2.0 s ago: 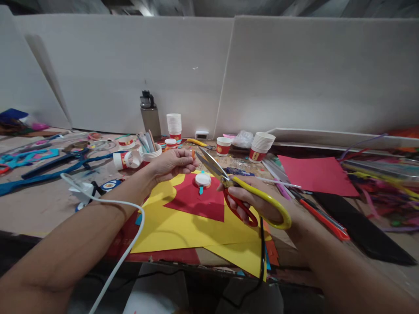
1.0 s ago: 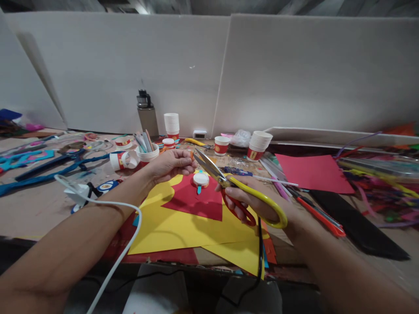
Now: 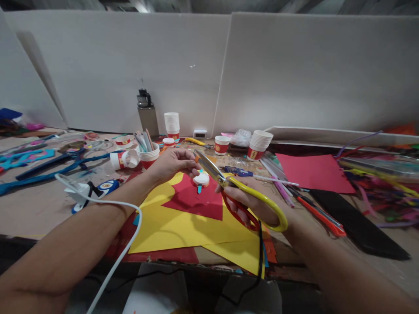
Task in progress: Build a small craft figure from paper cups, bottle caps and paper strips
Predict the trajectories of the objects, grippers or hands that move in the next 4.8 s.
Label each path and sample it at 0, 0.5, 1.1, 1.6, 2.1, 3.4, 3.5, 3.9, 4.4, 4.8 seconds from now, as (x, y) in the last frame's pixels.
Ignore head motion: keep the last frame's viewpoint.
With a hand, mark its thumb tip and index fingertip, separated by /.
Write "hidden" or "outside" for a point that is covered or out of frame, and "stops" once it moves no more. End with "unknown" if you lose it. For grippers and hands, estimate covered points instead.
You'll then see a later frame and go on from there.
scissors with yellow and red handles: (234, 188) (236, 184) (239, 172) (234, 173) (234, 174) (229, 179) (230, 179) (228, 180) (240, 174) (240, 174)
small orange paper strip: (197, 160) (198, 162) (212, 177) (216, 187) (216, 188) (214, 187) (214, 187) (214, 187) (213, 174) (213, 172)
left hand: (198, 163)/(193, 163) (200, 164)/(195, 163) (212, 181)/(207, 182) (214, 192)/(210, 194) (214, 193)/(211, 196) (211, 193)/(212, 192) (209, 192)/(212, 191) (211, 193)/(212, 193) (220, 180)/(217, 177) (219, 177)/(216, 177)
right hand: (222, 188)/(227, 198) (225, 184)/(223, 190) (223, 181)/(226, 163) (218, 190)/(221, 166) (219, 194)/(220, 168) (216, 190)/(218, 168) (217, 190)/(218, 167) (215, 190)/(217, 170) (224, 178)/(228, 166) (224, 177)/(228, 165)

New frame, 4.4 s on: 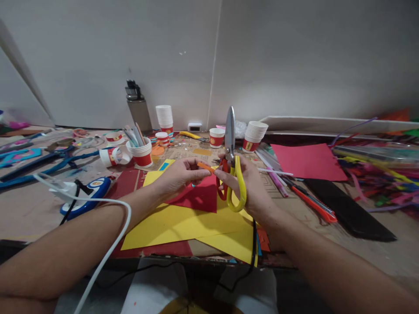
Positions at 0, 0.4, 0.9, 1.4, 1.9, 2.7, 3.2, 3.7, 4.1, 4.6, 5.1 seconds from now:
scissors with yellow and red handles: (232, 165) (233, 165) (235, 167) (228, 174) (225, 181) stops
small orange paper strip: (205, 167) (205, 164) (195, 155) (182, 146) (184, 148) stops
left hand: (212, 172)/(210, 169) (211, 170)/(209, 169) (201, 157)/(198, 160) (187, 148)/(188, 147) (182, 145)/(180, 145) stops
right hand: (215, 169)/(220, 158) (215, 169)/(221, 157) (217, 172)/(221, 155) (216, 178)/(219, 180) (210, 188)/(218, 191) (208, 185)/(216, 192) (209, 187)/(215, 191) (209, 186)/(219, 194) (210, 189)/(215, 193) (210, 187)/(219, 194) (211, 185)/(220, 195)

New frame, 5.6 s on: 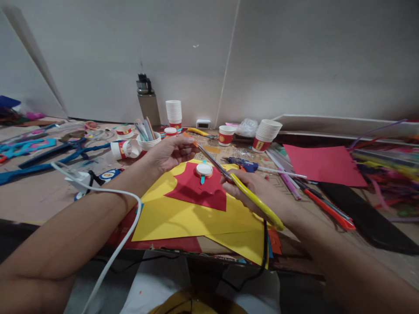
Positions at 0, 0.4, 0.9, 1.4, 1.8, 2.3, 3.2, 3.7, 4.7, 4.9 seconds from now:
scissors with yellow and red handles: (235, 181) (235, 180) (235, 180) (236, 181) (233, 182) (230, 194) (246, 154) (224, 163) (243, 168) (237, 176)
small orange paper strip: (196, 145) (196, 145) (196, 145) (197, 145) (194, 146) (188, 139) (206, 164) (211, 176) (202, 158) (204, 154)
left hand: (193, 141)/(190, 140) (194, 142)/(191, 140) (195, 142)/(191, 141) (195, 142)/(192, 141) (194, 142)/(191, 140) (194, 141)/(190, 141) (210, 168)/(207, 168) (213, 187)/(210, 185) (206, 155)/(201, 159) (203, 153)/(198, 156)
right hand: (222, 188)/(228, 191) (224, 184)/(232, 193) (223, 184)/(232, 193) (224, 184)/(233, 194) (223, 189)/(230, 194) (224, 199)/(226, 197) (229, 163)/(233, 148) (211, 174)/(215, 158) (230, 173)/(228, 158) (225, 174)/(227, 175)

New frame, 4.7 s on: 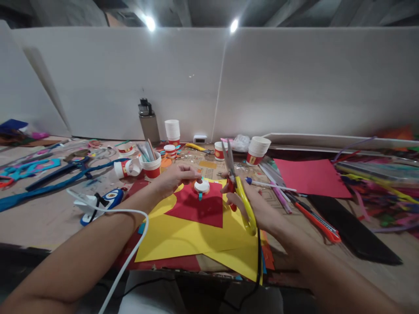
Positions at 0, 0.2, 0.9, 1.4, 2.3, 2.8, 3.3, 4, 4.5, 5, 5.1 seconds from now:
scissors with yellow and red handles: (236, 185) (231, 194) (227, 202) (229, 204) (227, 208) (226, 215) (219, 222) stops
small orange paper strip: (198, 179) (200, 176) (195, 176) (197, 178) (196, 181) (190, 182) (189, 176) (186, 168) (189, 177) (198, 180) (199, 178)
round red and white cup piece with teal strips: (202, 187) (202, 187) (202, 187) (202, 187) (202, 187) (202, 187) (202, 187) (201, 181) (213, 176) stops
left hand: (202, 176)/(197, 180) (199, 175)/(195, 177) (198, 178)/(196, 181) (199, 179)/(197, 182) (200, 185)/(198, 187) (188, 176)/(184, 179) (194, 171)/(193, 176) (187, 161)/(188, 165) (195, 171)/(193, 174) (206, 185)/(203, 184) (203, 171)/(203, 178)
right hand: (224, 192)/(222, 178) (219, 195)/(221, 194) (215, 206)/(224, 212) (217, 204)/(226, 215) (220, 210)/(228, 221) (219, 223)/(225, 222) (217, 199)/(219, 205) (207, 182)/(208, 184) (215, 176)/(218, 181) (219, 179)/(219, 182) (220, 177)/(221, 180)

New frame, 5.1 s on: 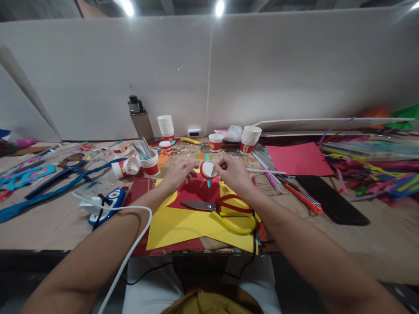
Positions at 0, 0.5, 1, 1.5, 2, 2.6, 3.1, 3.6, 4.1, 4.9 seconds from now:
small orange paper strip: (196, 171) (202, 182) stops
round red and white cup piece with teal strips: (208, 169) (198, 163) (193, 161) (194, 167) (192, 170) (191, 166) stops
blue hot glue gun: (234, 166) (234, 166) (233, 168) (235, 167) (235, 161) (234, 151) (227, 156) stops
left hand: (200, 164)/(200, 170) (197, 167)/(194, 165) (193, 165)/(193, 161) (193, 172)/(196, 167) (192, 174)/(195, 169) (187, 170)/(192, 165) (188, 169)/(193, 165) (188, 169)/(193, 166) stops
right hand: (216, 167)/(217, 171) (229, 154)/(227, 158) (234, 178)/(242, 174) (237, 175)/(241, 175) unknown

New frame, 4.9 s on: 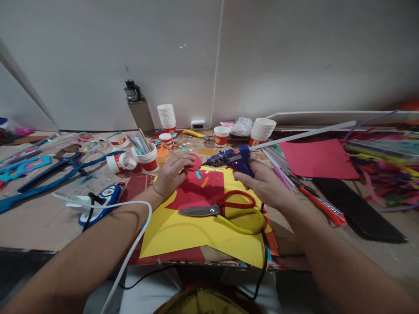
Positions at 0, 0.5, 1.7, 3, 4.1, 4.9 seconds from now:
blue hot glue gun: (235, 157) (234, 159) (238, 169) stops
left hand: (186, 167)/(194, 168) (186, 169)/(195, 168) (187, 162)/(186, 156) (189, 164)/(187, 156) (190, 164)/(187, 157) (190, 164)/(191, 159)
right hand: (234, 172)/(231, 168) (232, 173)/(228, 167) (211, 177)/(206, 175) (204, 182)/(205, 183) (206, 180)/(212, 181) (229, 155)/(230, 155)

